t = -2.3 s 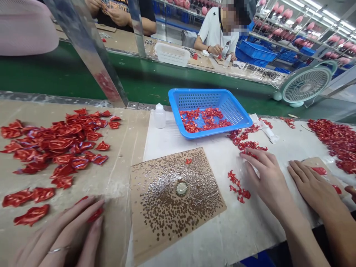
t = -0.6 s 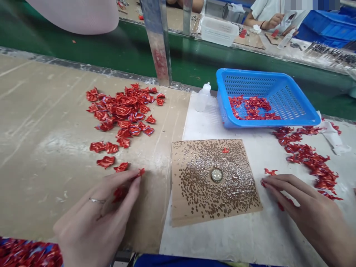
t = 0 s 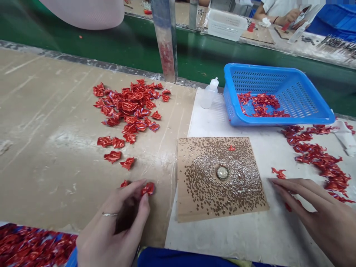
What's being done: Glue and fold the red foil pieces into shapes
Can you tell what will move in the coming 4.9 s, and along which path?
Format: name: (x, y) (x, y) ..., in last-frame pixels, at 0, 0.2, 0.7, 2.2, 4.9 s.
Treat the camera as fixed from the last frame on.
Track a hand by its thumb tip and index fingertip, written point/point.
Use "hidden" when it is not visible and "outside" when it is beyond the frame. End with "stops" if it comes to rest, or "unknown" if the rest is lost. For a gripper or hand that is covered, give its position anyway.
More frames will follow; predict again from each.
large red foil piece: (148, 185) (149, 191) (156, 180) (219, 196) hidden
large red foil piece: (126, 184) (126, 184) (126, 184) (126, 184) (147, 169)
small red foil piece: (259, 179) (253, 178) (240, 175) (230, 195) hidden
right hand: (283, 190)/(271, 182) (281, 194)/(272, 184) (243, 177)/(240, 172) (230, 194)/(233, 187) (248, 171)/(242, 168)

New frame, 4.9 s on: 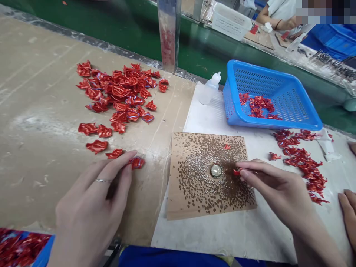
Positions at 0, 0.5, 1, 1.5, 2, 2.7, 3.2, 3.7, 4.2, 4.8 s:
large red foil piece: (137, 162) (139, 166) (181, 187) (187, 186) (212, 193) (216, 193) (244, 178) (287, 173) (336, 168) (336, 168)
large red foil piece: (115, 154) (115, 154) (115, 154) (115, 154) (115, 154) (115, 154) (115, 154) (132, 162) (145, 168) (151, 162)
small red foil piece: (237, 172) (220, 172) (237, 186) (218, 171) (235, 189) (221, 193) (248, 178) hidden hidden hidden
left hand: (130, 168)/(135, 154) (135, 172)/(133, 158) (174, 190)/(189, 180) (180, 191)/(190, 179) (204, 201)/(212, 189) (207, 201)/(214, 204) (219, 199)/(215, 186) unknown
right hand: (242, 171)/(237, 167) (225, 169)/(226, 170) (237, 174)/(241, 176) (225, 171)/(228, 171) (238, 179)/(245, 185) (226, 195)/(234, 196) (253, 176)/(263, 178) (288, 170)/(284, 170) (270, 169)/(260, 171) (269, 168)/(264, 171)

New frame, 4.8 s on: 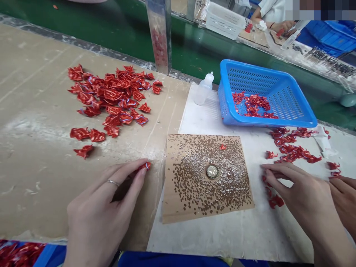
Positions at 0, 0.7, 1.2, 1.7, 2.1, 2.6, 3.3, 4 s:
large red foil piece: (145, 166) (133, 182) (141, 175) (171, 184) (206, 194) (195, 189) (209, 192) (235, 181)
small red foil piece: (264, 178) (221, 172) (213, 174) (223, 183) (227, 190) (215, 172) (217, 194) (240, 181)
left hand: (142, 170)/(145, 161) (136, 183)/(144, 167) (137, 182)/(145, 159) (166, 194)/(168, 181) (201, 202)/(207, 198) (193, 194)/(194, 191) (205, 198)/(210, 196) (198, 208)/(203, 197)
right hand: (265, 168)/(260, 170) (224, 172)/(217, 170) (217, 173)/(209, 174) (224, 177)/(227, 176) (228, 181)/(230, 185) (222, 170)/(227, 173) (222, 187)/(232, 194) (231, 186)/(241, 188)

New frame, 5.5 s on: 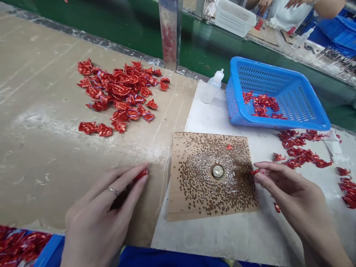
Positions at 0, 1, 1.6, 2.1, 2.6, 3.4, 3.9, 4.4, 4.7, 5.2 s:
large red foil piece: (142, 174) (129, 172) (137, 169) (192, 188) (219, 196) (226, 190) hidden hidden hidden hidden
large red foil piece: (88, 128) (88, 128) (88, 128) (88, 128) (88, 128) (88, 128) (88, 128) (124, 157) (141, 171) (141, 171)
large red foil piece: (105, 131) (105, 131) (105, 131) (105, 131) (105, 131) (105, 131) (105, 131) (137, 155) (151, 166) (151, 166)
small red foil piece: (255, 172) (221, 171) (223, 172) (244, 191) (225, 196) (224, 190) hidden hidden hidden hidden
left hand: (143, 179)/(145, 164) (132, 186)/(147, 163) (139, 182)/(146, 171) (188, 193)/(195, 185) (209, 202)/(213, 203) (214, 202)/(220, 204) unknown
right hand: (253, 172)/(250, 168) (226, 170)/(217, 169) (227, 170)/(221, 169) (243, 182)/(241, 179) (226, 195)/(230, 189) (227, 188)/(230, 189) (300, 182)/(301, 184) (276, 183)/(269, 186) (276, 181)/(266, 180) (269, 183)/(261, 176)

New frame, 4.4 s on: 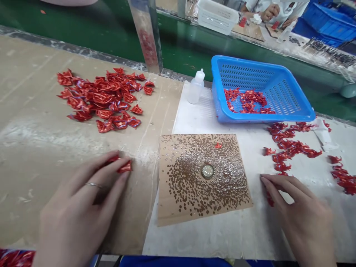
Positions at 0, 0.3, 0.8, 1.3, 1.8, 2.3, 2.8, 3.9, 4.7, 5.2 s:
large red foil piece: (110, 167) (130, 179) (130, 179) hidden hidden hidden hidden hidden hidden hidden
large red foil piece: (123, 161) (141, 173) (141, 173) hidden hidden hidden hidden hidden hidden hidden
bunch of red foil pieces: hidden (97, 116) (103, 118) (115, 166) (107, 164) stops
large red foil piece: hidden hidden hidden hidden hidden hidden hidden (138, 189) (146, 195) (156, 197)
small red foil piece: hidden hidden hidden hidden (260, 175) (257, 175) (256, 173) (251, 170) (208, 174) (216, 175)
right hand: (266, 179)/(261, 181) (265, 177)/(258, 176) (260, 179)/(253, 173) unknown

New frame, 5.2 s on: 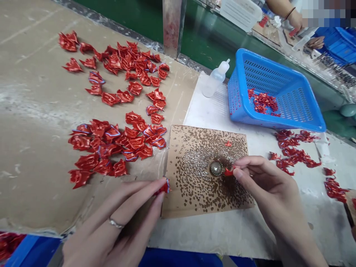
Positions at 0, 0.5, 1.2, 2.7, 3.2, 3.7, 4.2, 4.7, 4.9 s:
large red foil piece: (164, 188) (209, 195) (215, 196) hidden hidden hidden hidden hidden hidden
large red foil piece: (120, 168) (120, 168) (120, 168) hidden hidden (148, 185) (163, 192) (180, 188) (205, 190)
small red foil piece: (229, 172) (235, 198) (224, 194) hidden hidden hidden hidden hidden hidden
small red foil piece: hidden hidden hidden (269, 190) (224, 171) (216, 170) (234, 176) (249, 186) (242, 193)
left hand: (156, 195)/(163, 183) (203, 201)/(203, 209) (208, 204)/(212, 227) unknown
right hand: (231, 170)/(232, 168) (238, 192)/(244, 193) (226, 197)/(230, 197) (264, 190)/(261, 185) (229, 172)/(223, 169) (223, 169)/(213, 167) (233, 174)/(231, 169) (253, 180)/(244, 171) (244, 188)/(246, 176)

